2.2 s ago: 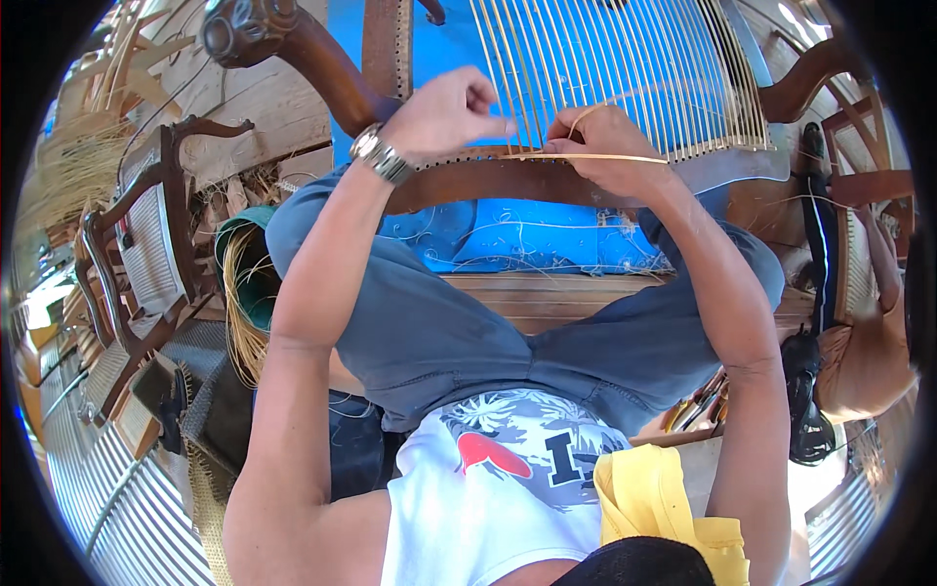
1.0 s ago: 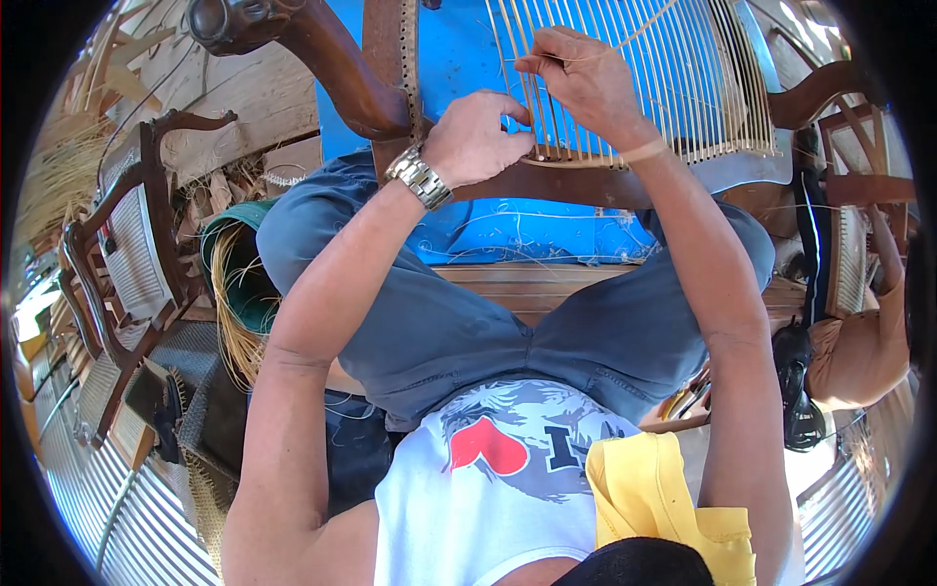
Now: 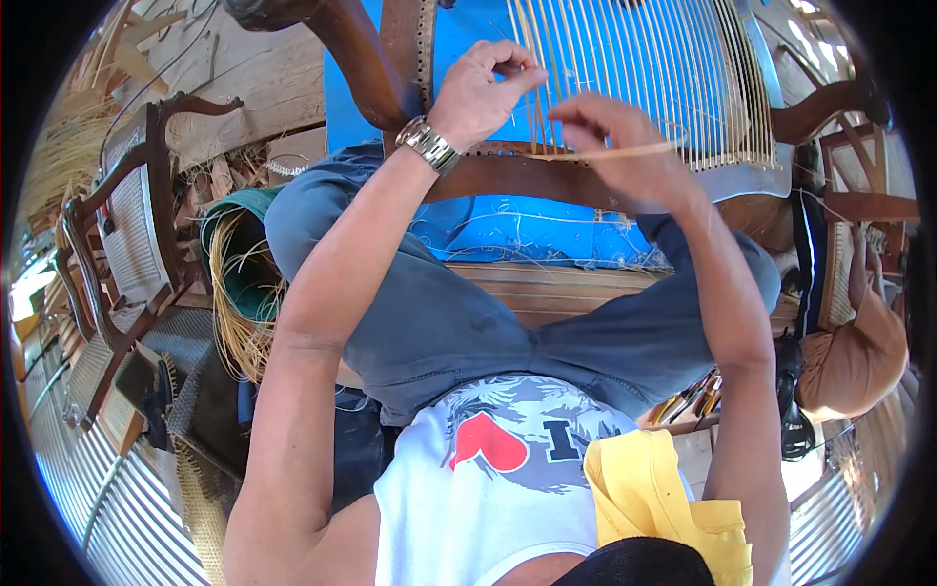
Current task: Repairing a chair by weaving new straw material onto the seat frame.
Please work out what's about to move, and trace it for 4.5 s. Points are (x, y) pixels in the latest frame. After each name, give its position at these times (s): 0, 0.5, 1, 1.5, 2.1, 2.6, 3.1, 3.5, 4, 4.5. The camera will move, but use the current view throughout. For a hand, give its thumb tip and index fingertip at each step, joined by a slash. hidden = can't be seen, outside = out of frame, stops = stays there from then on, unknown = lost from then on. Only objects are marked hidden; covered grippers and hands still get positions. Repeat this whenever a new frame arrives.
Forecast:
long cane strand: (630, 151) (608, 161) (613, 157) (624, 167) (643, 192) (627, 182) (626, 184) (616, 187) (622, 199) (649, 100)
left hand: (540, 79)/(530, 72) (524, 27)/(513, 18) outside outside outside outside outside outside outside outside
right hand: (565, 134)/(560, 116) (547, 177)/(548, 167) (549, 172)/(553, 162) (580, 165)/(574, 163) (617, 117)/(612, 117) (572, 149)/(568, 141) (564, 162)/(552, 153) (555, 173)/(544, 159) (579, 177)/(574, 159) outside

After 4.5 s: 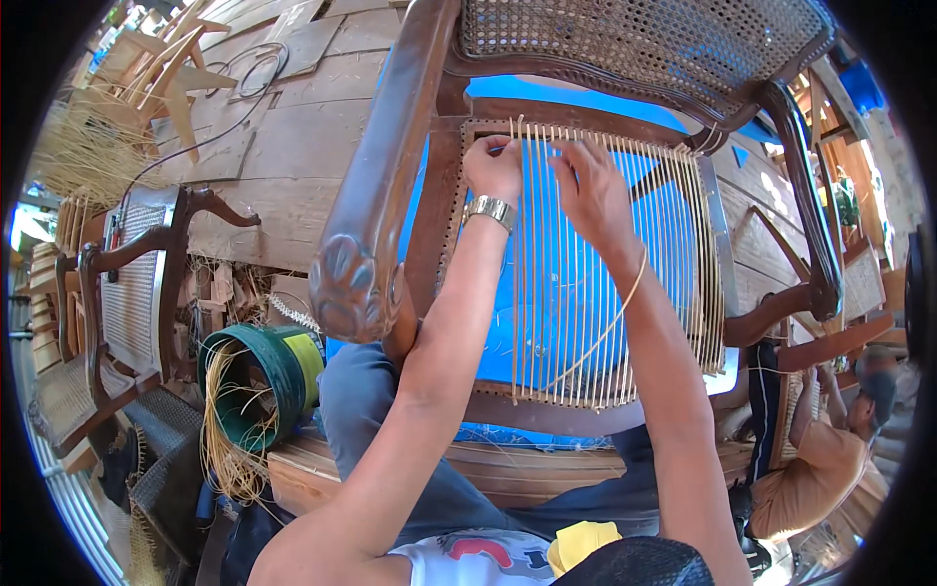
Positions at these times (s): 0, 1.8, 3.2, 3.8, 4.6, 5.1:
long cane strand: (615, 319) hidden (642, 290) (651, 302) stops
left hand: (515, 143)/(510, 143) (453, 166)/(450, 127) (517, 137)/(510, 137) stops
right hand: (561, 163)/(560, 149) (586, 525)/(603, 510) (519, 102)/(520, 98) (518, 106)/(530, 107) stops

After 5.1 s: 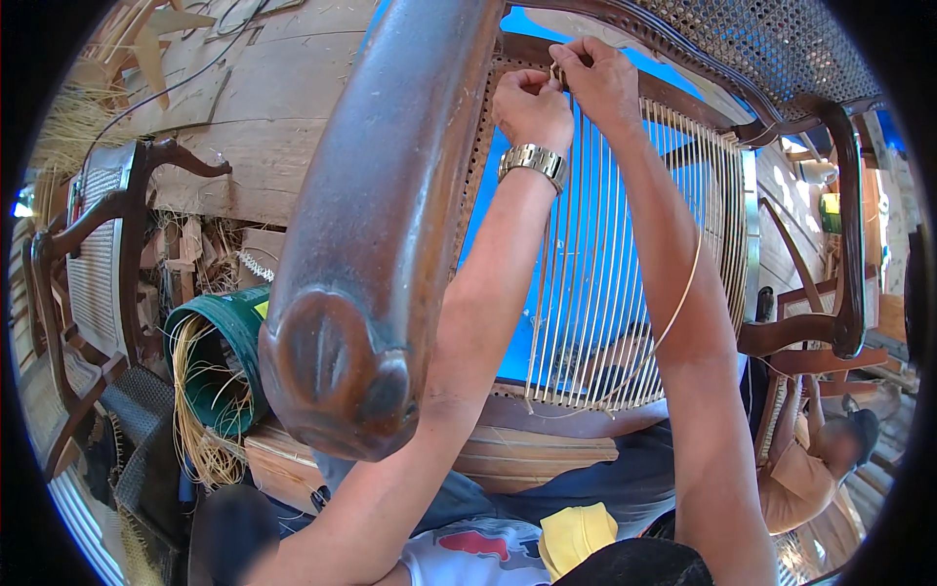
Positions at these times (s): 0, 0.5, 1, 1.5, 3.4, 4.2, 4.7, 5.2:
long cane strand: (684, 293) (695, 302) (716, 281) (710, 280) (707, 390) (563, 429) (524, 409) (568, 425)
small metal hammer: hidden hidden hidden hidden hidden (581, 536) (632, 485) (742, 301)
left hand: (552, 80)/(541, 81) (554, 77)/(542, 80) (556, 80)/(544, 80) (551, 78)/(541, 74) (531, 25)/(514, 35) (710, 236)/(649, 210) (489, 30)/(494, 22) (522, 54)/(514, 56)
right hand: (553, 48)/(564, 52) (554, 51)/(577, 57) (549, 51)/(565, 51) (547, 60)/(559, 59) (656, 174)/(675, 149) (573, 525)/(582, 525) (541, 520)/(540, 517) (721, 322)/(729, 292)

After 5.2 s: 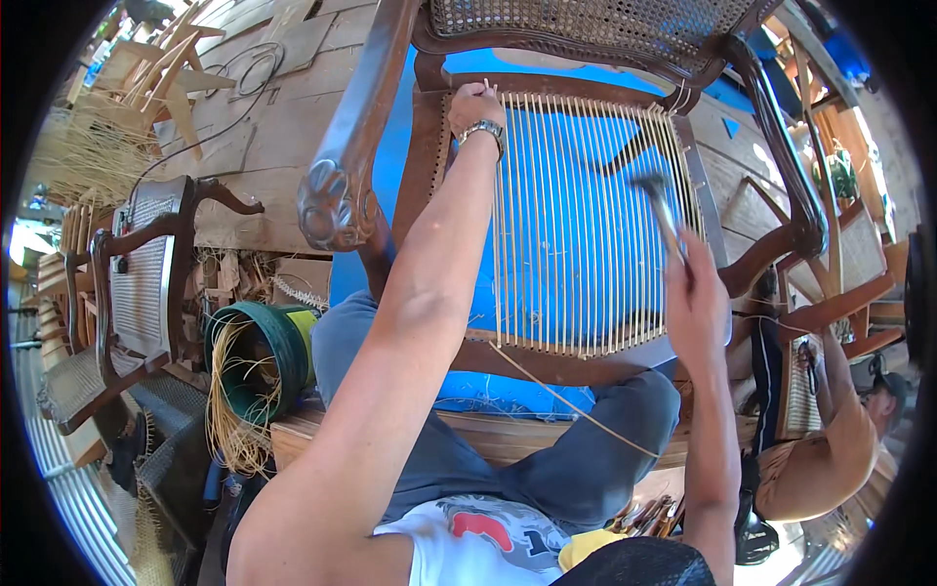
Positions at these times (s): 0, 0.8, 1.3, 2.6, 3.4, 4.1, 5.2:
long cane strand: (578, 412) (583, 419) (580, 421) (601, 409) stops
small metal hammer: (662, 214) (518, 74) (532, 70) (666, 529) (661, 528) (661, 528) hidden
left hand: (489, 86)/(484, 90) (503, 91)/(498, 91) (503, 90)/(494, 90) (552, 115)/(539, 109) (589, 517)/(593, 502) (530, 255)/(496, 259) (520, 223)/(515, 229)
right hand: (678, 260)/(682, 233) (534, 103)/(532, 85) (533, 93)/(553, 97) (657, 529)/(657, 530) (606, 507)/(603, 496) (600, 518)/(605, 511) (613, 528)/(616, 527)

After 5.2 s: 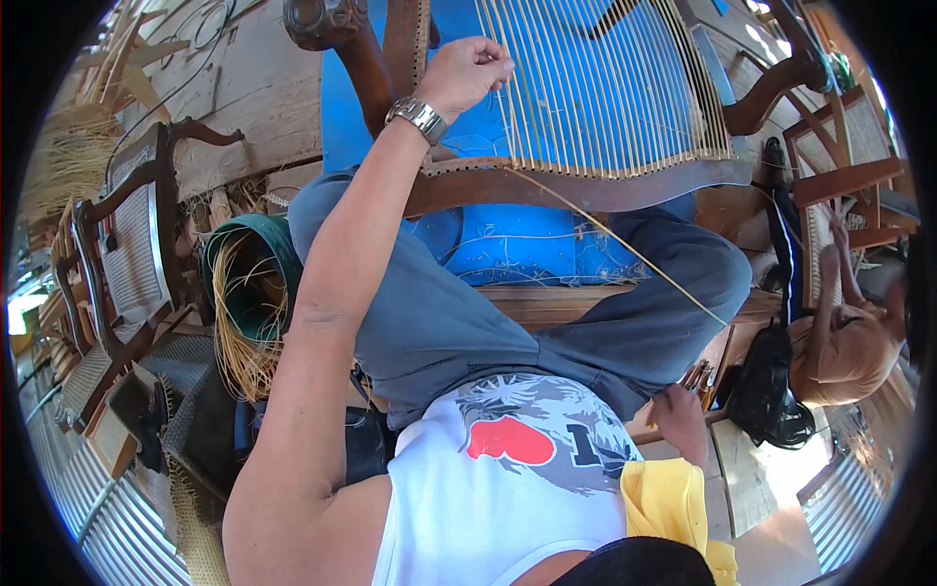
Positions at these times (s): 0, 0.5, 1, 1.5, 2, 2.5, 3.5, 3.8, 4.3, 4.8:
long cane strand: (622, 243) (622, 243) (622, 243) (591, 215) (535, 120) (530, 102) (413, 25) (320, 86) (705, 185) (396, 212)
left hand: (508, 63)/(503, 72) (527, 68)/(519, 68) (536, 58)/(528, 67) (545, 98)/(529, 104) (506, 147)/(513, 137) (521, 155)/(516, 154) (570, 68)/(580, 68) (536, 28)/(543, 38) (563, 15)/(571, 23) outside
right hand: (655, 393)/(657, 393) (615, 328)/(618, 319) (603, 260)/(606, 252) (578, 222)/(583, 204) (527, 139)/(540, 148) (548, 53)/(559, 57) (610, 71)/(600, 70) (554, 47)/(551, 56) (555, 33)/(556, 41) (611, 47)/(612, 59)

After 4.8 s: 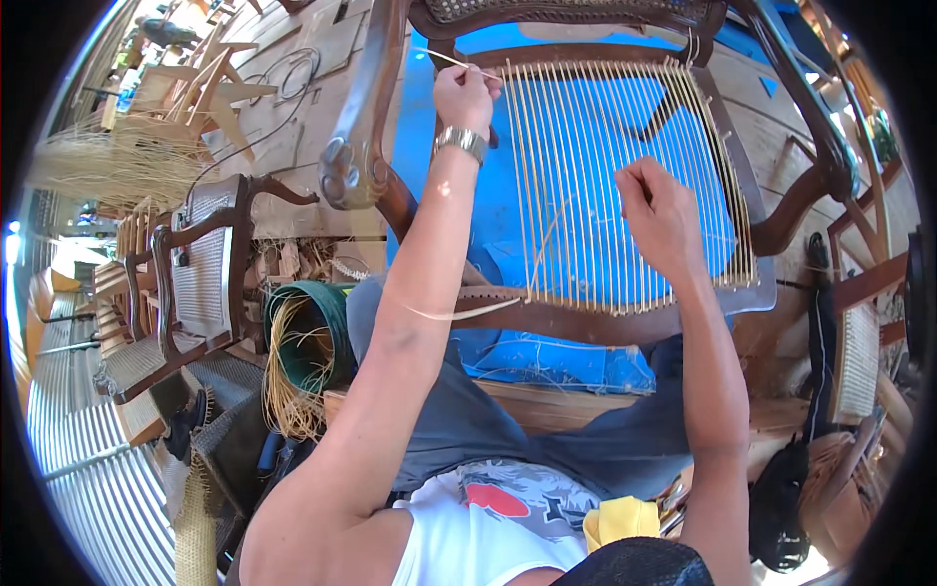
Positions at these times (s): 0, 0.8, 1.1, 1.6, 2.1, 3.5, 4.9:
long cane strand: (432, 312) (655, 165) (659, 174) (649, 185) (655, 184) (657, 303) (563, 157)
left hand: (478, 64)/(482, 69) (473, 57)/(468, 59) (488, 60)/(482, 58) (488, 55)/(481, 54) (487, 57)/(479, 62) (622, 150)/(629, 144) (463, 60)/(457, 58)
right hand: (623, 175)/(626, 185) (638, 202)/(650, 207) (633, 203)/(644, 208) (627, 202)/(638, 205) (623, 201)/(634, 204) (629, 152)/(624, 158) (629, 181)/(623, 185)

